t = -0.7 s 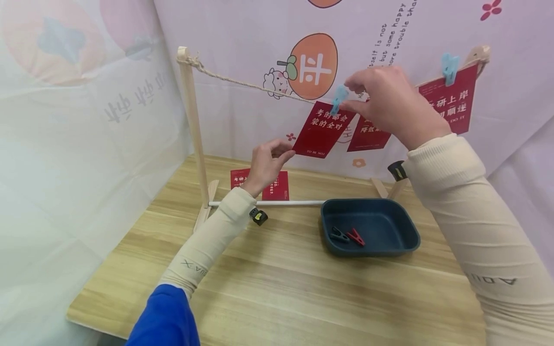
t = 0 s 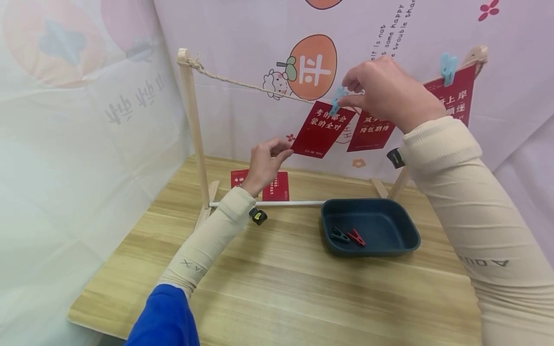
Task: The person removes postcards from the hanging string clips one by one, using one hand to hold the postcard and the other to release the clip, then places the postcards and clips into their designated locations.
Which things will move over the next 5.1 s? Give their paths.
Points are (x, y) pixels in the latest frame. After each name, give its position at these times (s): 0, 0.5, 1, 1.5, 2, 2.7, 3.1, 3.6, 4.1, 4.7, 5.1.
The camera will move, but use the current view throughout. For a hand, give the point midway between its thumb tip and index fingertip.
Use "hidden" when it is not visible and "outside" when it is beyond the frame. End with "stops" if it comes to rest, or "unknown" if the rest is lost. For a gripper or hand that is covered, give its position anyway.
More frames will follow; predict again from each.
red postcard (考的都会 蒙的全对): (323, 130) (323, 132) (323, 132) (318, 133) (312, 133) (307, 132) (304, 133) (299, 136) (290, 140) (278, 148) (270, 155)
light blue clip: (338, 100) (337, 104) (338, 104) (342, 93) (346, 97) (349, 117) (352, 128) (358, 143) (361, 157) (364, 170) (366, 182)
left hand: (299, 149) (299, 151) (298, 150) (295, 152) (292, 155) (290, 157) (289, 158) (284, 161) (276, 165) (265, 172) (258, 180)
right hand: (348, 95) (347, 102) (348, 101) (354, 88) (358, 93) (357, 116) (360, 127) (366, 143) (369, 157) (372, 170) (373, 182)

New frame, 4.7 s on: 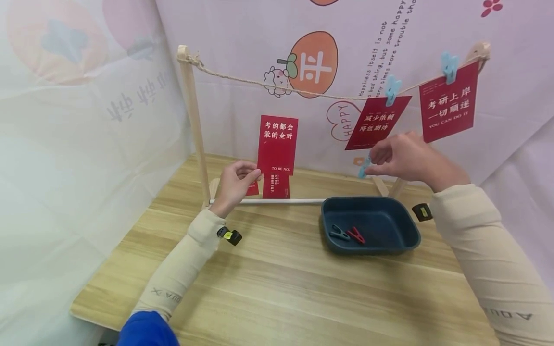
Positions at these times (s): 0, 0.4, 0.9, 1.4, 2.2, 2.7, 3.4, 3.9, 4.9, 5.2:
red postcard (考的都会 蒙的全对): (278, 145) (270, 153) (267, 166) (264, 178) (246, 201) (233, 212) (230, 220) (230, 222) stops
light blue clip: (364, 168) (366, 180) (370, 198) (373, 211) (368, 223) (368, 230) (372, 236) stops
left hand: (266, 170) (258, 177) (252, 188) (247, 201) (230, 223) (217, 233) (213, 241) (208, 242) (221, 225) (227, 222)
right hand: (373, 168) (374, 181) (377, 198) (378, 211) (374, 224) (374, 228) (372, 232) (372, 230) (373, 212) (373, 210)

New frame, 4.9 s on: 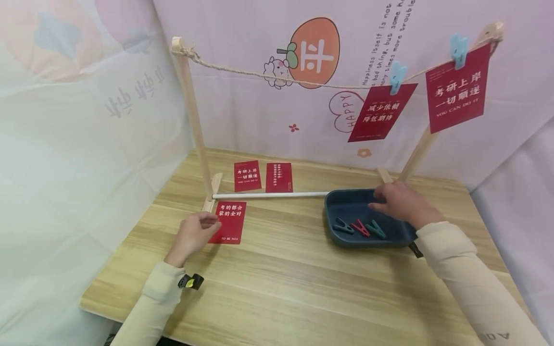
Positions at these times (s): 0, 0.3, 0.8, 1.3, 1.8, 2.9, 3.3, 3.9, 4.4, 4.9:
left hand: (224, 221) (230, 217) (238, 210) (253, 200) (267, 192) (315, 163) (330, 155) (345, 144) (357, 139) (358, 138)
right hand: (377, 205) (377, 203) (380, 200) (382, 193) (389, 184) (398, 154) (401, 124) (409, 83) (406, 63) (401, 63)

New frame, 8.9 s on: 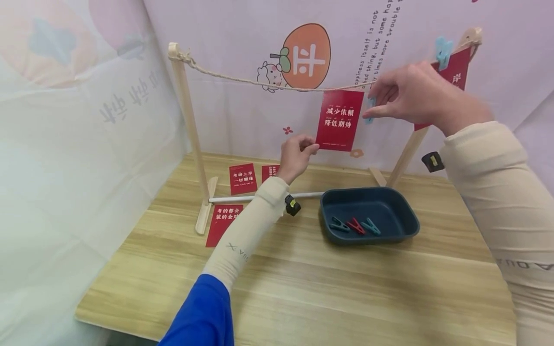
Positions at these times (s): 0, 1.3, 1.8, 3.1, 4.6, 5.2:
red postcard (减少依赖 降低期待): (339, 120) (320, 139) (312, 144) (293, 158) (275, 193) (267, 207)
light blue clip: (370, 109) (377, 142) (380, 153) (378, 184) (384, 217) (386, 223)
left hand: (324, 144) (304, 159) (297, 165) (277, 178) (263, 211) (254, 224)
right hand: (374, 108) (378, 141) (381, 152) (379, 183) (383, 211) (385, 215)

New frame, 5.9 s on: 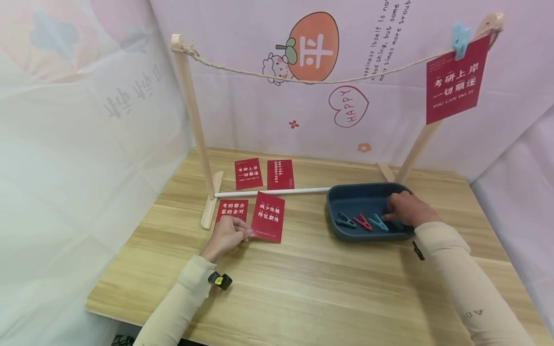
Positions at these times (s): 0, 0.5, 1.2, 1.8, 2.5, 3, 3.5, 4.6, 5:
left hand: (257, 233) (255, 235) (252, 217) (256, 205) (267, 191) (287, 179) (309, 170) (341, 155) (362, 150)
right hand: (391, 217) (392, 219) (391, 214) (388, 191) (392, 172) (397, 163) (401, 147) (427, 100) (441, 78)

